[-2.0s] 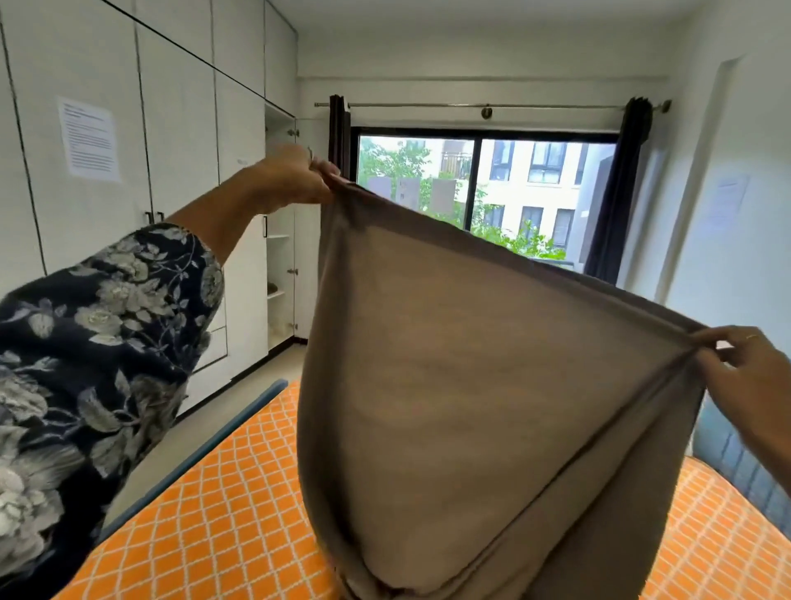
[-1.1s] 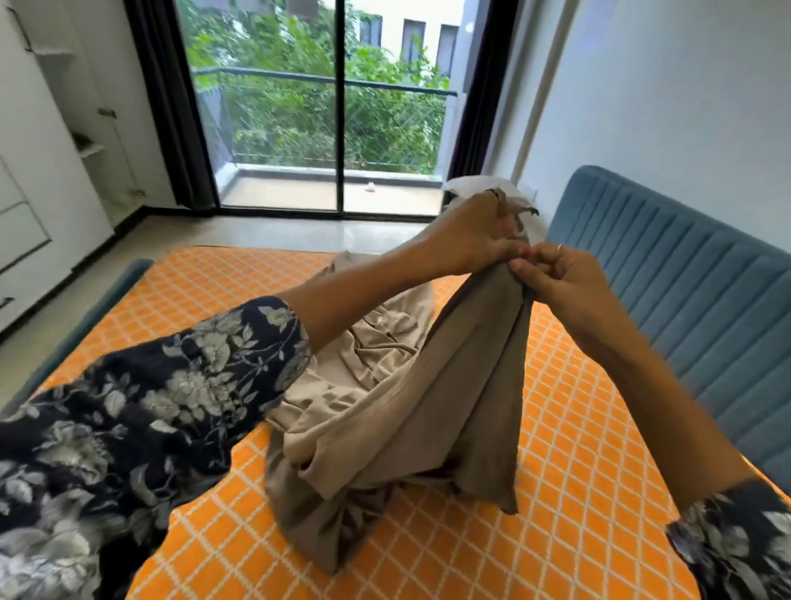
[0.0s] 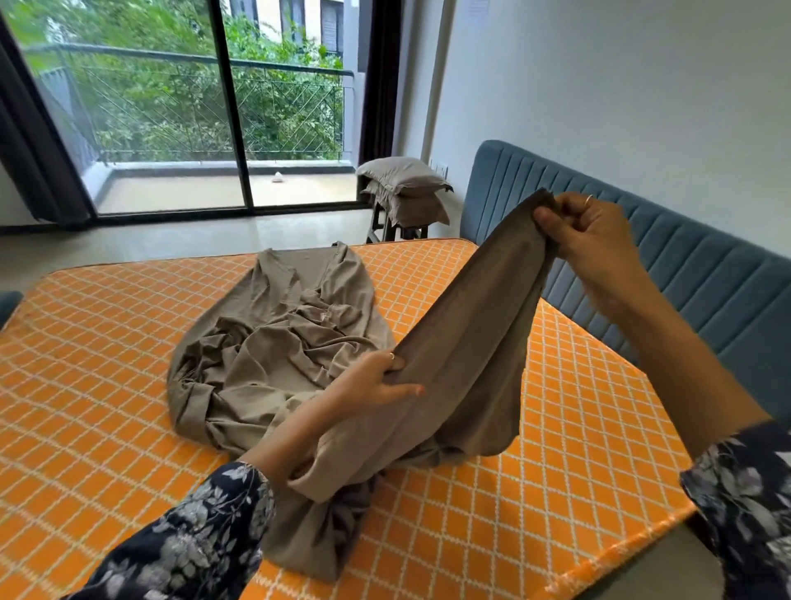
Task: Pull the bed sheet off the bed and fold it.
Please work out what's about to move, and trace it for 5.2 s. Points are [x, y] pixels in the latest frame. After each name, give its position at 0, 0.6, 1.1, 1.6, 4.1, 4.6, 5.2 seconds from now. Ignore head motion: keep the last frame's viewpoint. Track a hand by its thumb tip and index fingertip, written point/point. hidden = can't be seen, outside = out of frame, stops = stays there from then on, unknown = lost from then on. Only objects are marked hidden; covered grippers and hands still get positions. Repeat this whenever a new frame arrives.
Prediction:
brown bed sheet: [346, 384] [379, 383] [365, 393] [346, 403] hidden [347, 388] [296, 427]
left hand: [428, 387]/[384, 384] [407, 367]/[369, 362] [420, 298]/[396, 299] [425, 341]/[404, 345] unknown
right hand: [535, 206]/[531, 208] [605, 132]/[602, 135] [452, 249]/[419, 255] [432, 335]/[456, 326] unknown

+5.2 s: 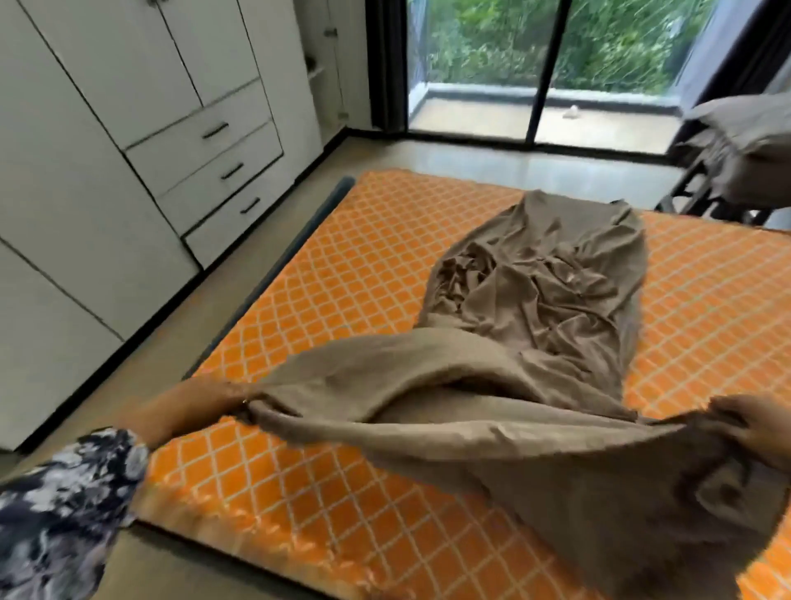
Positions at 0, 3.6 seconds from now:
brown bed sheet: [531, 371] [470, 374]
left hand: [238, 405]/[266, 394] [142, 141]/[148, 149]
right hand: [704, 434]/[731, 443] [571, 592]/[554, 558]

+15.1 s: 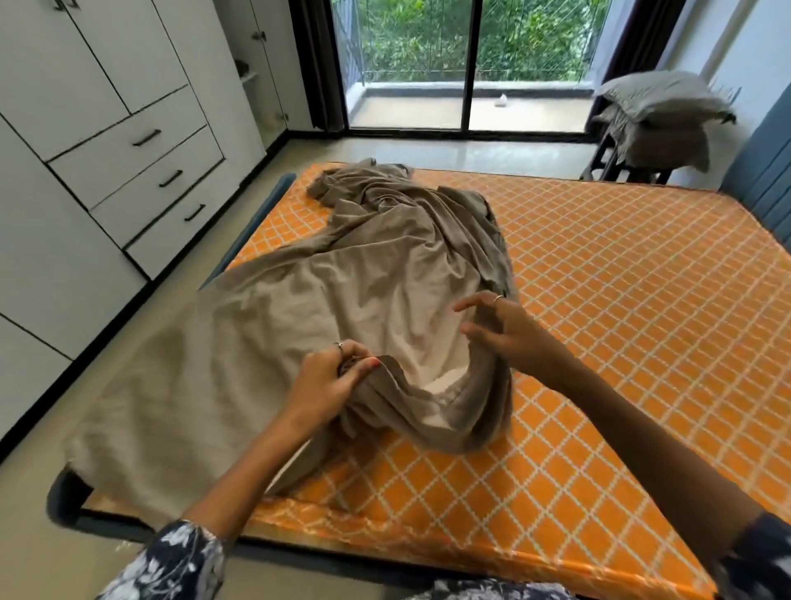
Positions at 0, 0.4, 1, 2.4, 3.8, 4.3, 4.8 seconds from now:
brown bed sheet: [340, 322] [357, 311] [379, 322] [378, 323] [396, 299] [368, 297] [325, 291]
left hand: [375, 360]/[376, 361] [380, 359]/[355, 338] [433, 415]/[421, 420] [404, 450]/[407, 422] [305, 398]/[332, 361] [208, 363]/[260, 328] [102, 233]/[129, 249]
right hand: [462, 325]/[455, 313] [464, 278]/[458, 274] [451, 419]/[461, 374] [468, 407]/[450, 376] [434, 319]/[422, 317] [411, 303]/[408, 306] [456, 266]/[439, 264]

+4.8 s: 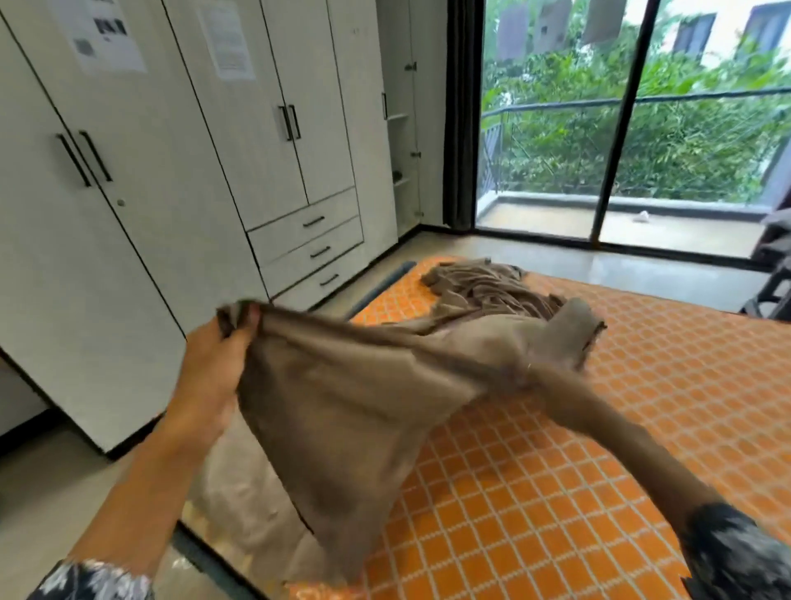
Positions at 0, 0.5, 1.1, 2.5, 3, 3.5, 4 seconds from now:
brown bed sheet: [395, 377] [368, 368] [352, 356] [343, 339] [427, 377] [436, 415] [435, 413]
left hand: [251, 302]/[263, 315] [409, 477]/[426, 411] [293, 464]/[343, 418] [254, 280]/[292, 255] [300, 324]/[326, 303] [419, 413]/[401, 361] [429, 500]/[429, 476]
right hand: [534, 382]/[515, 375] [402, 458]/[399, 455] [360, 422]/[355, 416] [519, 293]/[512, 302] [621, 428]/[628, 447] [550, 430]/[536, 431] [463, 460]/[451, 446]

